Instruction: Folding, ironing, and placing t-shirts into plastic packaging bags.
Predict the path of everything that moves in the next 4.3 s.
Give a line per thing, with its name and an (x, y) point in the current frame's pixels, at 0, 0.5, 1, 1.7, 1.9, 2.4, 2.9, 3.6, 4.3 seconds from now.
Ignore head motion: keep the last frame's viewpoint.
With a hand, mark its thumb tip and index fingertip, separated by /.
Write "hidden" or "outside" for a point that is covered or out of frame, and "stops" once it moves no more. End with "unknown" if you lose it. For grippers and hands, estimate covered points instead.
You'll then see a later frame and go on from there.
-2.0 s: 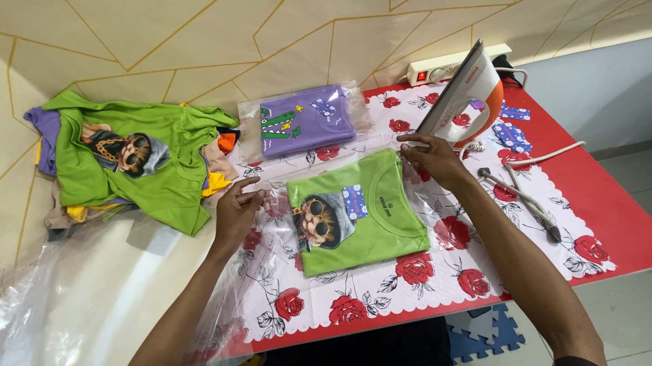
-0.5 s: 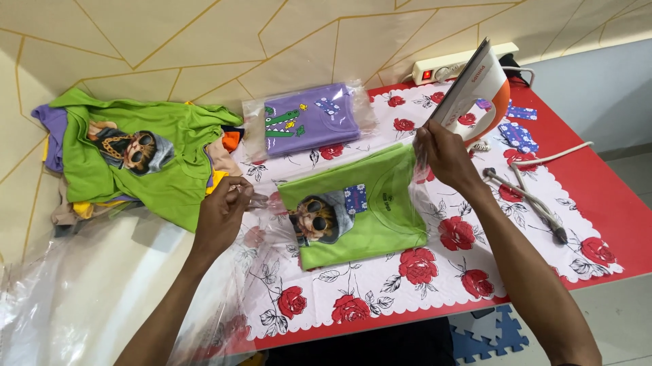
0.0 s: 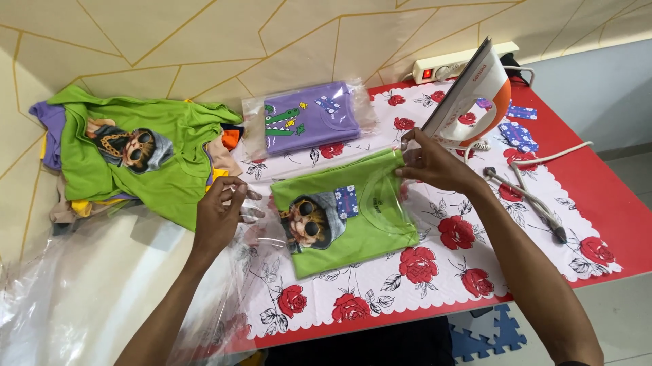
folded green cat-print t-shirt in clear bag: (343, 215) (361, 223) (354, 221) (346, 219) stops
left hand: (244, 187)/(246, 183) (221, 181)/(224, 177) (266, 194)/(257, 187) (329, 239)/(312, 202) stops
right hand: (403, 173)/(402, 146) (418, 158)/(407, 121) (382, 179)/(386, 156) (347, 216)/(347, 182) (346, 214)/(346, 179) (342, 236)/(336, 191) stops

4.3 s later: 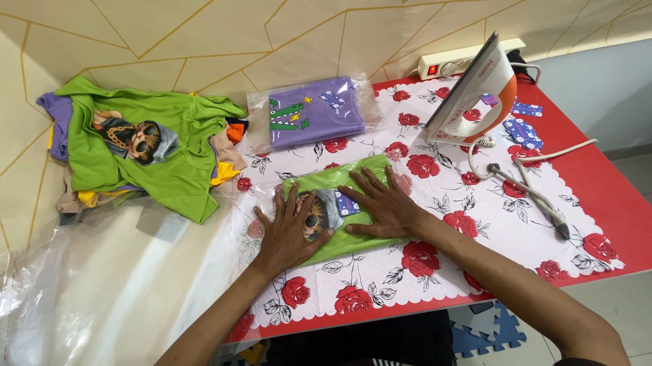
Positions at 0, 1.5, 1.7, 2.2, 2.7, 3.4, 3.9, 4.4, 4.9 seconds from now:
right hand: (343, 230)/(338, 189) (343, 232)/(339, 190) (342, 231)/(339, 191) (348, 196)/(346, 168) (341, 216)/(341, 174) (342, 216)/(343, 175) (349, 197)/(350, 168) (358, 197)/(356, 163) (340, 252)/(328, 200)

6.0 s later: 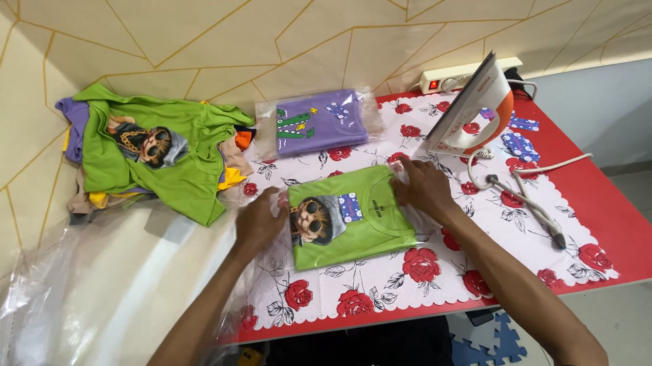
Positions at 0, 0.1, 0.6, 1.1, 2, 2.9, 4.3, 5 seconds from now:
folded green cat-print t-shirt in clear bag: (350, 218) (351, 218) (352, 218) (351, 218) (324, 157) (319, 117) stops
empty clear plastic bag: hidden hidden hidden hidden hidden hidden (212, 265) (342, 246)
left hand: (288, 207)/(281, 192) (280, 202)/(266, 190) (276, 206)/(265, 203) (274, 208)/(261, 189) (239, 160)/(247, 150) (259, 130)/(259, 113) (247, 90)/(245, 80) (295, 215)/(279, 201)
right hand: (391, 181)/(397, 158) (394, 178)/(402, 156) (397, 186)/(405, 165) (404, 193)/(409, 171) (391, 137)/(386, 118) (375, 101)/(368, 100) (291, 189)/(285, 185) (391, 163)/(382, 164)

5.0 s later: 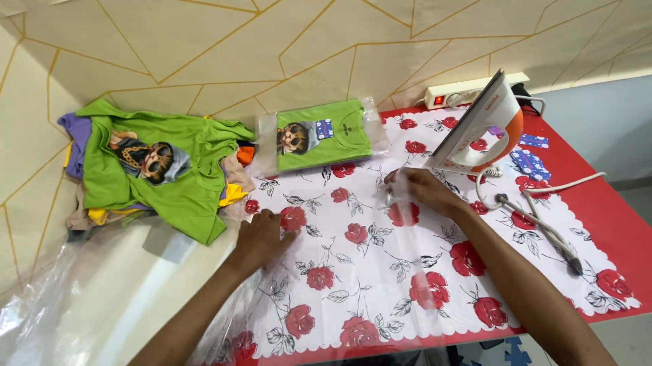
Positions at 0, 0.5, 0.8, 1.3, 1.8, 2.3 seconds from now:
empty clear plastic bag: (344, 266) (357, 266) (354, 266) (193, 259) (141, 308) (137, 306)
left hand: (296, 233)/(280, 219) (295, 235)/(296, 224) (274, 223)/(282, 207) (122, 237)/(114, 216) (63, 276)/(32, 270) (213, 230)/(182, 221)
right hand: (394, 180)/(385, 181) (406, 176)/(393, 181) (413, 164)/(392, 175) (399, 173)/(387, 182) (393, 183)/(384, 181) (393, 187)/(383, 184)

